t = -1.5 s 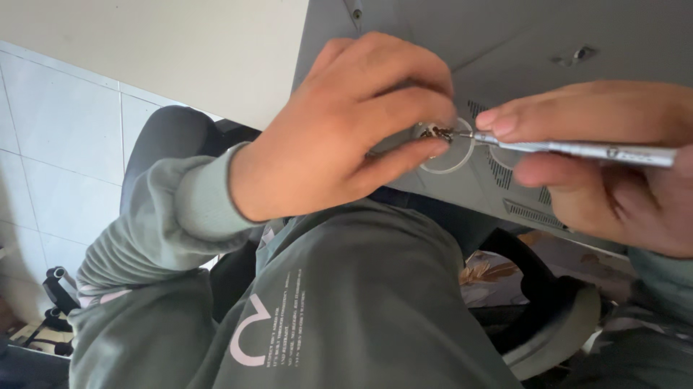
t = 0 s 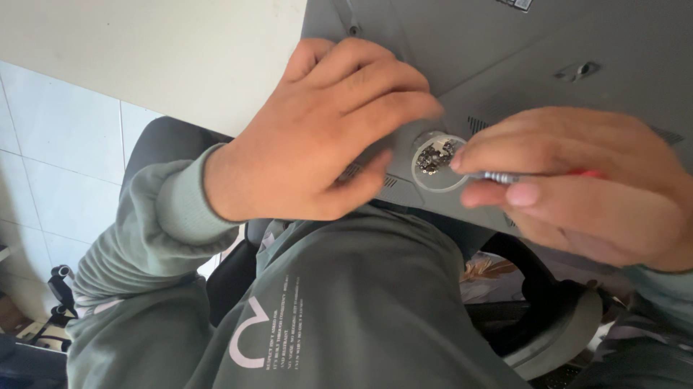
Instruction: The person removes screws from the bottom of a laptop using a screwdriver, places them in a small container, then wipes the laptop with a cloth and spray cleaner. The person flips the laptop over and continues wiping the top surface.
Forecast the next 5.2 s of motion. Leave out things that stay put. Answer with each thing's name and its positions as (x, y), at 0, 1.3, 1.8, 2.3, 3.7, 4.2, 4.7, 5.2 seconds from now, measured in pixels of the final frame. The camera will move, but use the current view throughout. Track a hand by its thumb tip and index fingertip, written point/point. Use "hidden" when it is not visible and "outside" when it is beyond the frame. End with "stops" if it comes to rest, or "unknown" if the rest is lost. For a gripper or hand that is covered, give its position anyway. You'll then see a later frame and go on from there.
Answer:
silver precision screwdriver with red cap: (525, 177) (553, 206) (572, 210) (546, 198) (555, 194) (545, 194) (577, 197) (577, 196)
left hand: (377, 159)/(432, 112) (404, 179)/(438, 130) (403, 179)/(440, 129) (405, 181)/(442, 130) (406, 174)/(447, 128) (407, 175)/(447, 130) (410, 173)/(448, 125) (416, 171)/(449, 125)
right hand: (484, 204)/(508, 180) (511, 236)/(520, 229) (504, 237)/(510, 229) (484, 224)/(485, 209) (496, 213)/(509, 205) (494, 214)/(522, 205) (503, 218)/(518, 208) (514, 217)/(528, 209)

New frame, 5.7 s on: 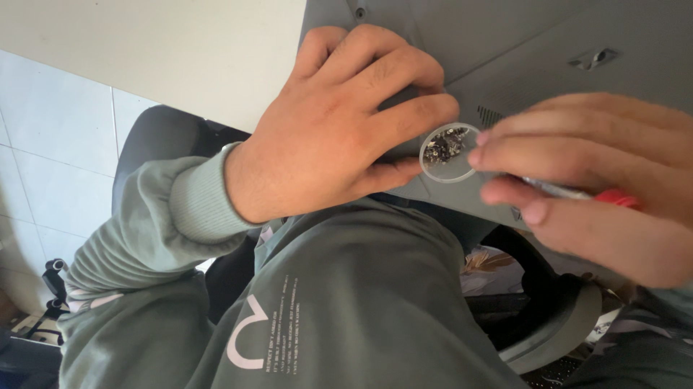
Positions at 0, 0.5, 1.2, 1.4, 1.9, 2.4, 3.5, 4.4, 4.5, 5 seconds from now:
silver precision screwdriver with red cap: (554, 189) (561, 193) (592, 197) (581, 196) (600, 177) (578, 164) (642, 166) (688, 4) (618, 110) (422, 144)
left hand: (404, 168)/(441, 116) (406, 167)/(441, 116) (407, 170)/(443, 117) (407, 171)/(443, 117) (450, 170)/(459, 138) (436, 138)/(447, 123) (440, 130)/(458, 110) (353, 138)/(349, 128) (318, 125)/(299, 113) (319, 140)/(308, 130)
right hand: (484, 210)/(491, 198) (498, 210)/(505, 207) (501, 225)/(516, 211) (512, 229)/(522, 215) (561, 196)/(605, 192) (513, 179)/(552, 158) (614, 175)/(617, 148) (562, 88)/outside (549, 125)/(556, 48) (392, 122)/(538, 160)

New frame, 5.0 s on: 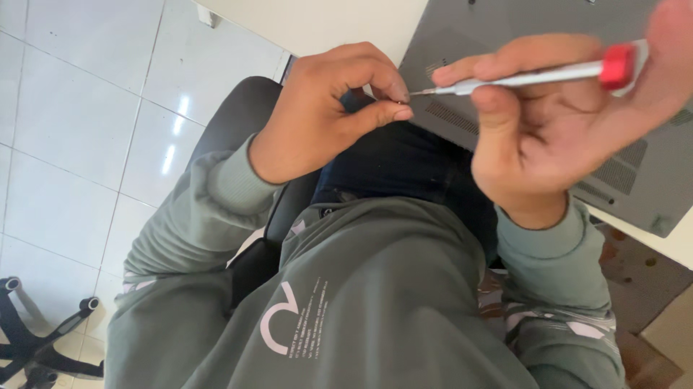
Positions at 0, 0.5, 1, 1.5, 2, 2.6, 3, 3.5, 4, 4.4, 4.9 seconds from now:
silver precision screwdriver with red cap: (528, 78) (490, 74) (468, 74) (466, 77) (437, 80) (458, 87) (474, 92) (470, 91) (503, 83) (485, 81) (452, 80)
tiny dark screw: (404, 102) (397, 102) (398, 104) (392, 105) (392, 106) hidden hidden hidden (392, 110) (404, 109) (396, 102)
left hand: (405, 111)/(398, 101) (396, 111)/(390, 101) (394, 116)/(387, 102) (392, 118)/(383, 106) (393, 121)/(380, 104) (374, 108)/(383, 97) (379, 119)/(390, 100) (373, 120)/(388, 98) (388, 118)/(377, 106) (401, 118)/(395, 98) (391, 113)/(388, 96)
right hand: (482, 86)/(648, 36) (455, 81)/(558, 22) (426, 80)/(503, 17) (427, 84)/(506, 25) (414, 84)/(454, 47) (429, 96)/(478, 52) (442, 103)/(510, 54) (430, 99)/(503, 56) (456, 88)/(575, 35) (436, 91)/(528, 33) (410, 97)/(452, 53)

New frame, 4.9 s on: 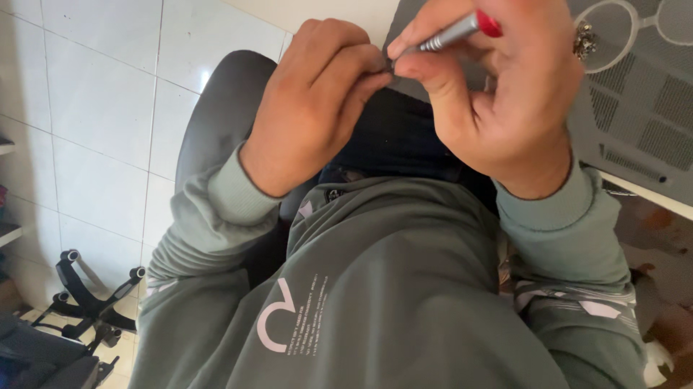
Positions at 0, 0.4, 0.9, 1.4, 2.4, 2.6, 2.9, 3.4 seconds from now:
silver precision screwdriver with red cap: (446, 38) (425, 41) (422, 49) (434, 57) (456, 43) (455, 41) (459, 38) (448, 39)
tiny dark screw: (390, 68) (393, 72) (397, 76) stops
right hand: (399, 62)/(441, 2) (397, 77)/(430, 23) (395, 96)/(420, 43) (422, 92)/(451, 37) (432, 80)/(469, 19) (431, 65)/(459, 6) (436, 61)/outside (434, 66)/outside

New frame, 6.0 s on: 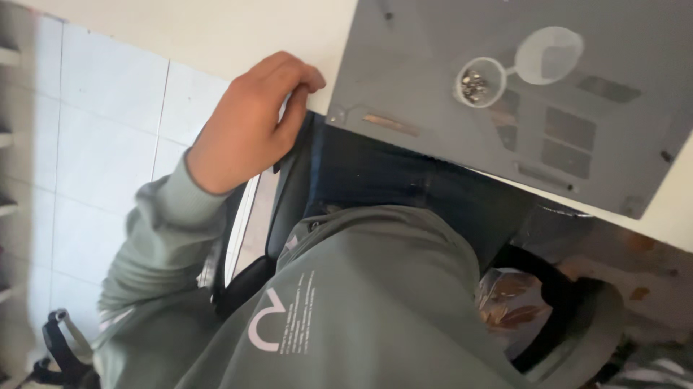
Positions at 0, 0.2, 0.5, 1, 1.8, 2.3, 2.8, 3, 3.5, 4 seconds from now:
silver precision screwdriver with red cap: hidden hidden hidden hidden hidden hidden (658, 88) (578, 104) (549, 94) (602, 99)
tiny dark screw: (334, 119) (334, 119) (334, 119) (363, 99) (401, 95) (424, 92) (428, 89) (430, 88) (433, 84) (436, 87)
left hand: (302, 92)/(317, 83) (288, 93)/(311, 82) (289, 99)/(312, 84) (323, 110)/(321, 92) (376, 73)/(368, 94) (423, 91)/(424, 76) (436, 54)/(427, 52) (432, 50)/(421, 48) (438, 71)/(433, 57) (439, 74)/(436, 58)

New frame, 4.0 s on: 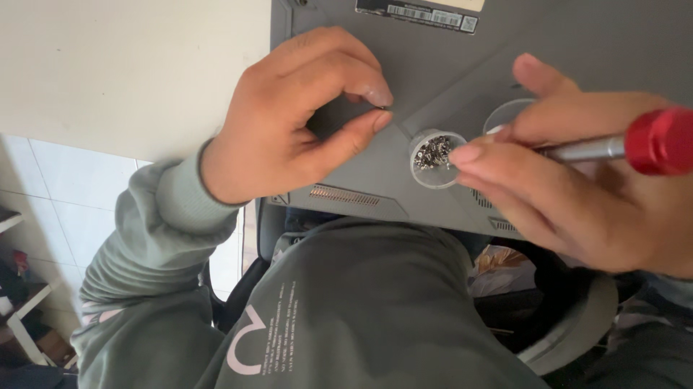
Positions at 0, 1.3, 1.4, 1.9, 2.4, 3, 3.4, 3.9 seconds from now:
silver precision screwdriver with red cap: (585, 149) (500, 179) (523, 174) (521, 169) (510, 169) (513, 167) (540, 175) (504, 178)
right hand: (494, 168)/(469, 148) (474, 184)/(488, 194) (472, 179)/(493, 184) (472, 176)/(497, 191) (472, 174)/(489, 177) (476, 175)/(492, 174) (468, 182)/(498, 189) (482, 191)/(494, 196)

